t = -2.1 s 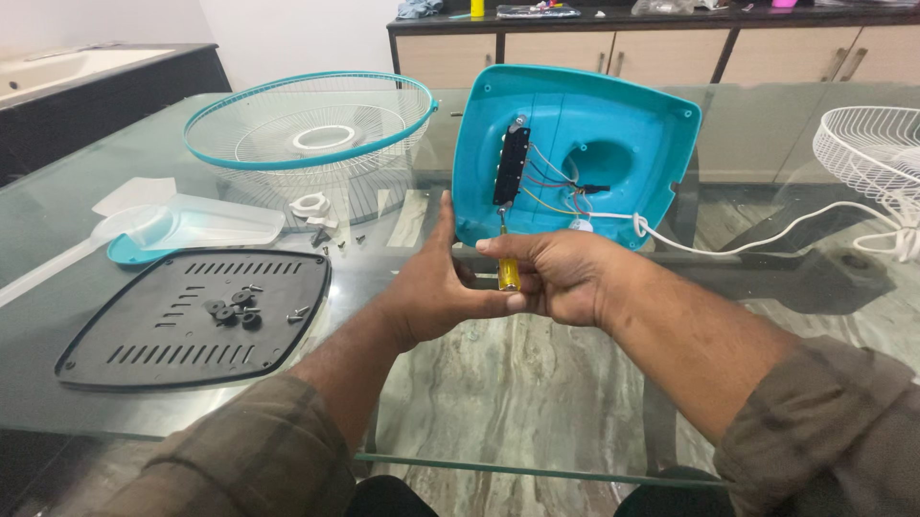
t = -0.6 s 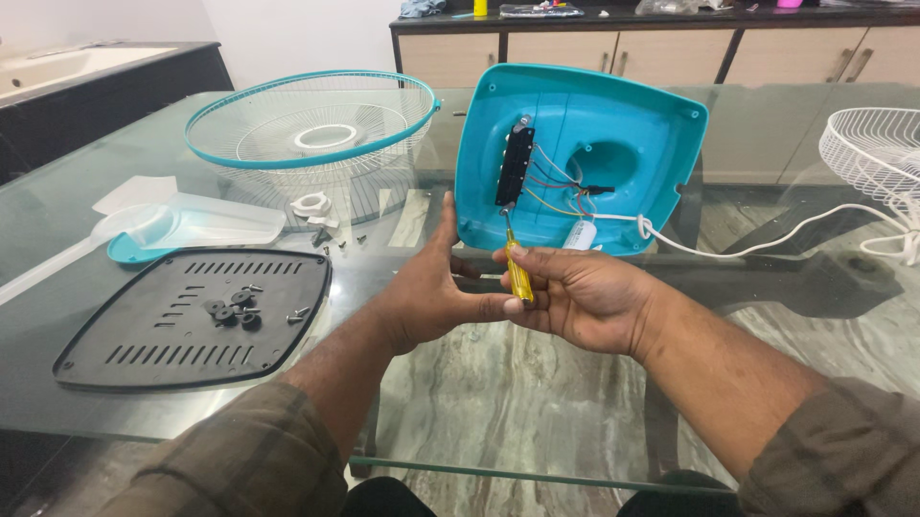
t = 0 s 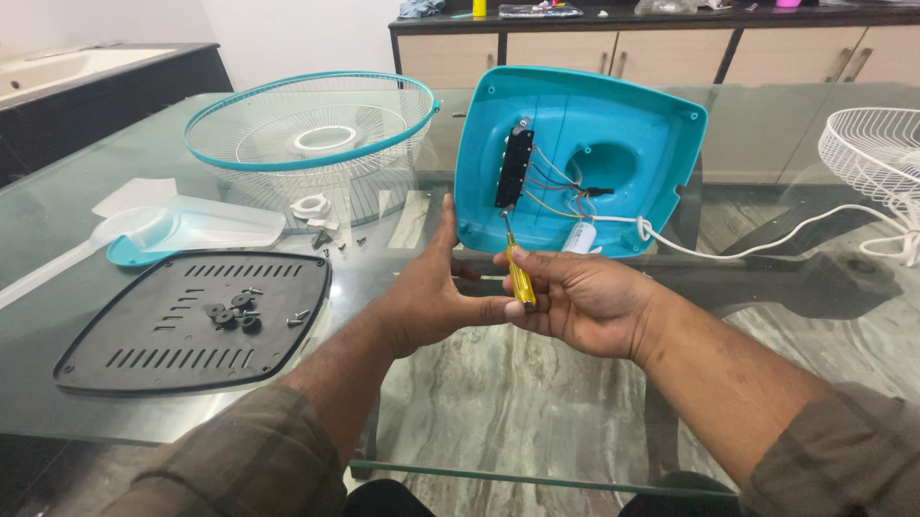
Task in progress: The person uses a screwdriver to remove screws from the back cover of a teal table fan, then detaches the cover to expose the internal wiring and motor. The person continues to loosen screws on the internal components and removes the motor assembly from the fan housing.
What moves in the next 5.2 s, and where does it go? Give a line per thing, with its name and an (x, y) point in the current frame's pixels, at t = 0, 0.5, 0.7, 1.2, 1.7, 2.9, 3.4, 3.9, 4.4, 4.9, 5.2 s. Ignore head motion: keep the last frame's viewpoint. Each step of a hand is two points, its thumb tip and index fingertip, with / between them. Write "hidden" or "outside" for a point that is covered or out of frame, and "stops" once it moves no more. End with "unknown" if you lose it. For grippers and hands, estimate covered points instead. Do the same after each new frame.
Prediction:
right hand: (523, 248)/(500, 265) (510, 246)/(489, 267) (526, 247)/(496, 266) (511, 245)/(504, 261) (500, 246)/(487, 258) (527, 251)/(500, 265) (510, 245)/(505, 259) (511, 251)/(509, 261) (532, 254)/(504, 260) (513, 237)/(502, 251) (527, 249)/(505, 255)

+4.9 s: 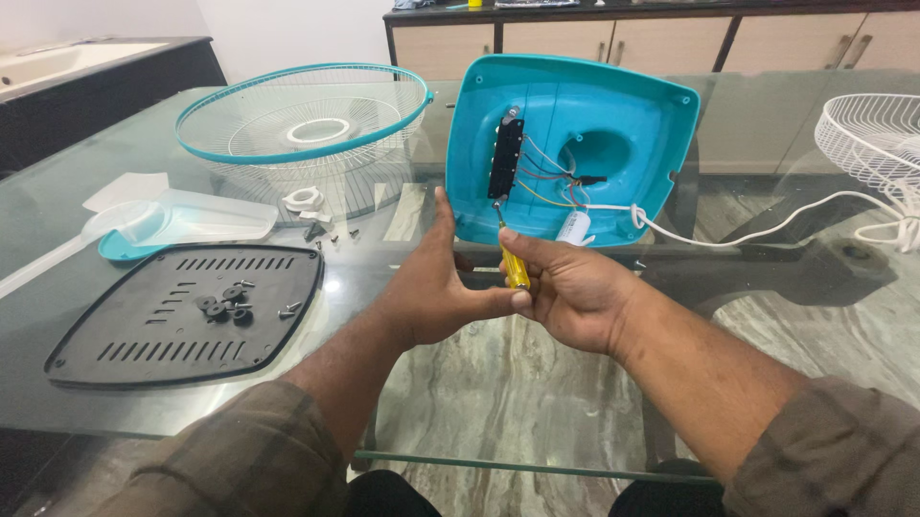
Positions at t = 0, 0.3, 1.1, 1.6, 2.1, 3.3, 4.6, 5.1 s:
yellow-handled screwdriver: (512, 260) (513, 257) (512, 263) (516, 261) (520, 264) (546, 278) (666, 235) (660, 250)
small metal screw: (496, 204) (497, 204) (496, 203) (494, 204) (498, 203) (526, 202) (635, 201) hidden
left hand: (523, 302)/(431, 192) (524, 305)/(430, 194) (527, 306)/(503, 241) (528, 302)/(504, 245) (476, 213)/(485, 234) (478, 222)/(484, 232) (525, 252)/(523, 275) (522, 250)/(521, 272)
right hand: (509, 227)/(498, 242) (523, 239)/(501, 246) (524, 241)/(496, 244) (521, 241)/(496, 244) (519, 243)/(507, 247) (529, 237)/(526, 255) (640, 244)/(644, 236) (640, 265)/(646, 253)

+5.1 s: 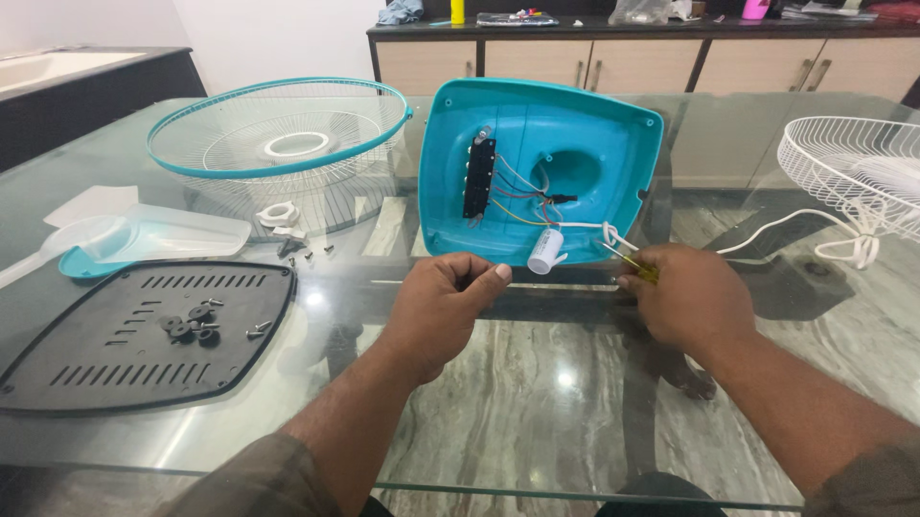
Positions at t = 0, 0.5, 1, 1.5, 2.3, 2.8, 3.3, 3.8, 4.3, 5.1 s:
yellow-handled screwdriver: (641, 267) (638, 271) (664, 261) (665, 259) (561, 315) (524, 291) (546, 271) (544, 282) (548, 266) (508, 201)
left hand: (504, 269)/(503, 290) (503, 268)/(502, 289) (503, 268)/(502, 289) (501, 267)/(500, 287) (527, 308)/(521, 315) (477, 252)/(482, 260) (463, 248)/(478, 251) (467, 250)/(476, 252) (462, 243)/(469, 245) (507, 202)/(514, 204)
right hand: (622, 282)/(628, 270) (616, 285)/(622, 274) (655, 280)/(662, 275) (651, 263)/(663, 250) (538, 332)/(560, 309) (542, 317)/(552, 302) (575, 283)/(584, 265) (557, 302)/(556, 275) (560, 292)/(570, 278) (503, 226)/(495, 251)

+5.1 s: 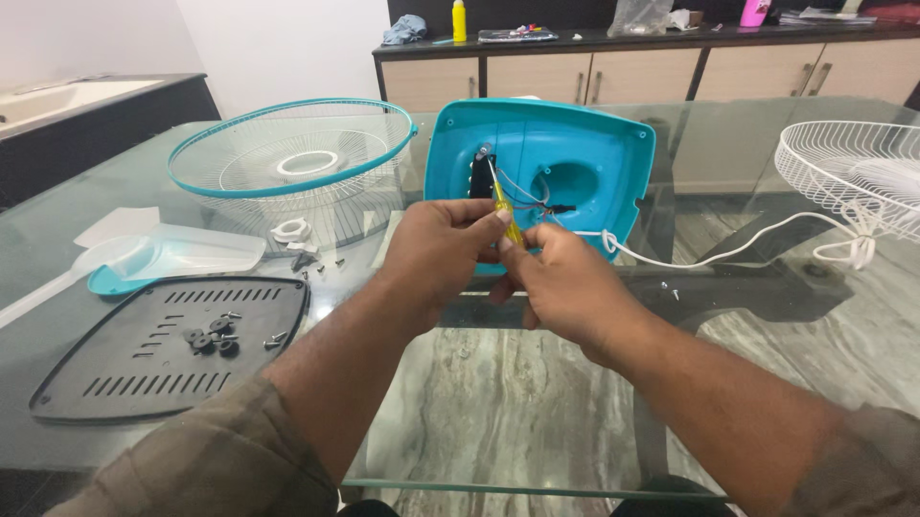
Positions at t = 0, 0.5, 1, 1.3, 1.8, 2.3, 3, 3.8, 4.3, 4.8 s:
yellow-handled screwdriver: (505, 213) (494, 201) (489, 207) (489, 205) (489, 206) (482, 196) (458, 188) (449, 170) (458, 163) hidden
teal table fan base: (538, 184) (538, 184) (538, 184) (538, 184) (538, 184) (538, 184) (538, 184) (518, 186) stops
small metal screw: (484, 149) (484, 149) (484, 149) (486, 151) (484, 150) (471, 146) (472, 149) (462, 149) (472, 140) (469, 142)
left hand: (504, 213)/(512, 215) (494, 204)/(496, 206) (482, 184)/(486, 201) (482, 185)/(488, 203) (483, 184)/(484, 203) (473, 179)/(473, 200) (482, 213)/(459, 175) (467, 170)/(438, 171) (440, 164)/(456, 199) (455, 167)/(463, 197)
right hand: (500, 236)/(494, 259) (494, 218)/(473, 250) (509, 203)/(467, 223) (507, 197)/(465, 221) (509, 203)/(469, 226) (495, 188)/(473, 204) (525, 187)/(517, 206) (599, 233)/(608, 173) (591, 239)/(614, 172) (558, 234)/(572, 217)

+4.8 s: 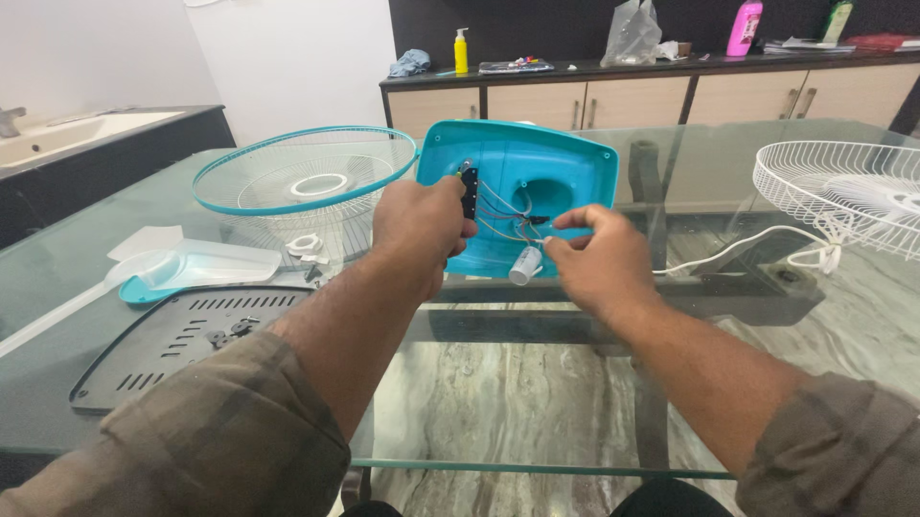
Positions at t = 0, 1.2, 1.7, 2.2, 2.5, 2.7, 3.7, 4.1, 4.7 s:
left hand: (455, 185)/(462, 212) (458, 188)/(475, 214) (471, 190)/(474, 204) (480, 181)/(477, 201) (467, 186)/(477, 199) (468, 195)/(484, 200) (460, 186)/(483, 193) stops
right hand: (549, 245)/(563, 230) (476, 215)/(467, 226) (482, 201)/(472, 223) (492, 197)/(486, 209) (492, 194)/(479, 211) (489, 207)/(474, 215) (485, 201)/(474, 207) (477, 215)/(467, 220) (477, 217)/(468, 221)

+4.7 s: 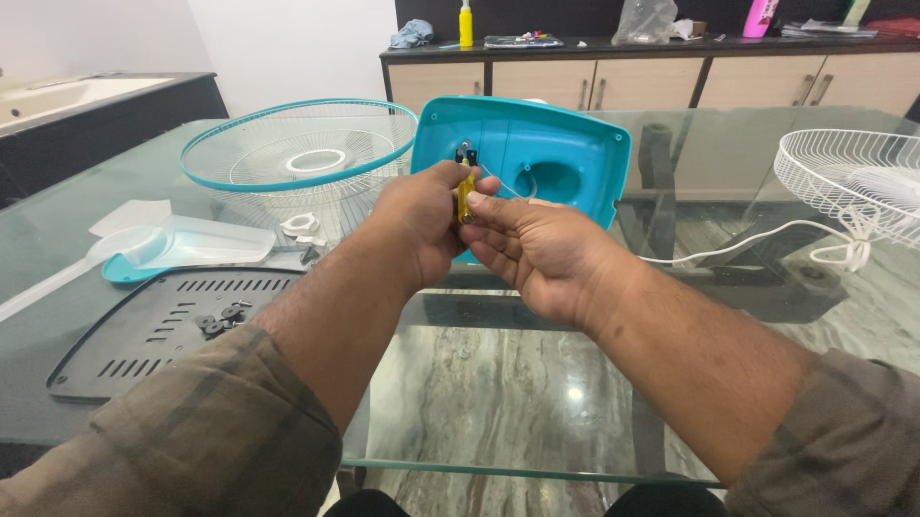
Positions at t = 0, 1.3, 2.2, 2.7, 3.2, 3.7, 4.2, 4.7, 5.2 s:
yellow-handled screwdriver: (466, 195) (474, 182) (499, 201) (568, 224) (552, 240) (556, 237) (560, 229) stops
left hand: (463, 166)/(480, 173) (457, 158)/(473, 175) (462, 140)/(472, 149) (453, 141)/(470, 145) (505, 232)/(481, 222) (506, 275)/(488, 254) (504, 275)/(489, 261) stops
right hand: (480, 195)/(471, 199) (482, 189)/(471, 196) (490, 233)/(534, 220) (569, 250)/(593, 236) (562, 260)/(579, 245) (561, 256)/(581, 241) (564, 252)/(583, 240) stops

